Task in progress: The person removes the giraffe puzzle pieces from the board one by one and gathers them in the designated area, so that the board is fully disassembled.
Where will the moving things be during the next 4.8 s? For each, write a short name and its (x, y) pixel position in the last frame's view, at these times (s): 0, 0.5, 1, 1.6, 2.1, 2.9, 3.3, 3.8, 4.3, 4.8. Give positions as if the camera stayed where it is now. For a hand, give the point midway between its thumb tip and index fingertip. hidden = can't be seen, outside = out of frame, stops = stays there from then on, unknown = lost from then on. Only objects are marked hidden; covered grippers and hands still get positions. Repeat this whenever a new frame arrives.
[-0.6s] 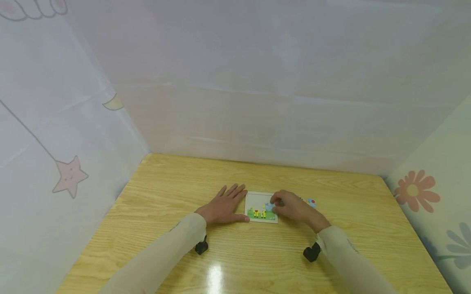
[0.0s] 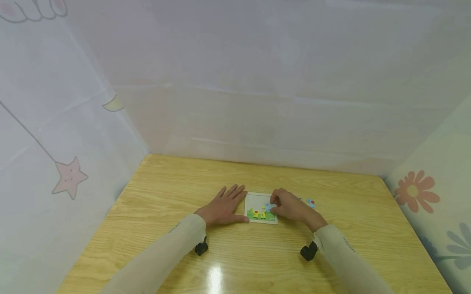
light blue puzzle piece: (269, 207) (270, 207) (271, 208) (274, 206) (285, 204) (295, 205) (301, 207) (307, 211) (312, 214) (312, 215)
right hand: (265, 208) (263, 210) (263, 210) (270, 204) (280, 203) (291, 203) (297, 205) (302, 208) (306, 212) (305, 211)

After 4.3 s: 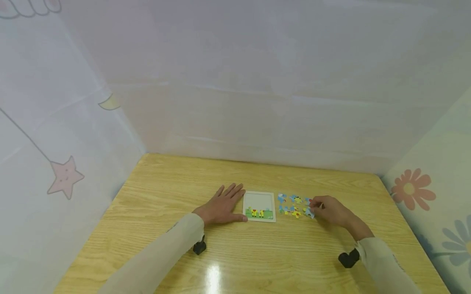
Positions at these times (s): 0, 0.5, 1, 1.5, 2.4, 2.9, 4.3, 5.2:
green corner puzzle piece with a yellow patch: (249, 212) (249, 212) (249, 212) (249, 212) (249, 212) (249, 212) (250, 212) (264, 212)
right hand: (304, 211) (302, 209) (302, 205) (286, 203) (246, 209) (245, 212) (244, 210) (260, 203)

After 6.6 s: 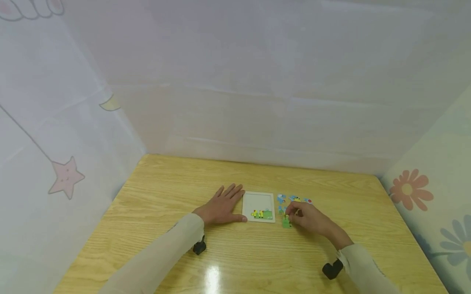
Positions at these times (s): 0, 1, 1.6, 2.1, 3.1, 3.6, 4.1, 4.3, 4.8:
puzzle piece with yellow giraffe legs: (258, 214) (258, 214) (258, 214) (258, 214) (258, 214) (258, 213) (262, 209) (266, 210) (276, 212)
right hand: (282, 217) (277, 215) (265, 213) (255, 215) (255, 215) (251, 216) (256, 211) (260, 211) (271, 213)

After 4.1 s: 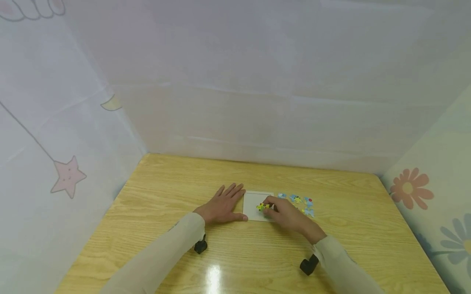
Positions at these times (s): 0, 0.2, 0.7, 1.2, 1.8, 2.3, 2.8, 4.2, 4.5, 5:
puzzle piece with yellow giraffe legs: (263, 207) (266, 209) (276, 211) (282, 213) (289, 217) (293, 220) (294, 222) stops
right hand: (256, 210) (260, 210) (271, 211) (277, 213) (286, 216) (290, 220) (291, 220) (272, 211) (264, 209) (262, 210)

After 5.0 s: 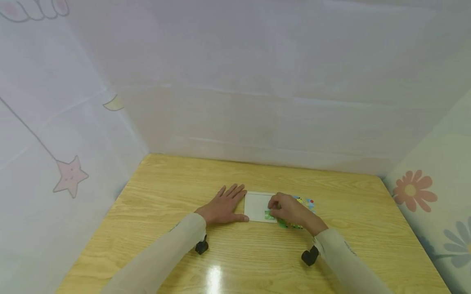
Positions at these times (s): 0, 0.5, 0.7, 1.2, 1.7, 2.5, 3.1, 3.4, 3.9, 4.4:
green and blue corner puzzle piece: (269, 215) (269, 215) (270, 214) (278, 212) (287, 210) (302, 212) (311, 220) (312, 224) stops
right hand: (263, 211) (264, 209) (264, 209) (272, 207) (282, 205) (297, 207) (306, 213) (308, 217) stops

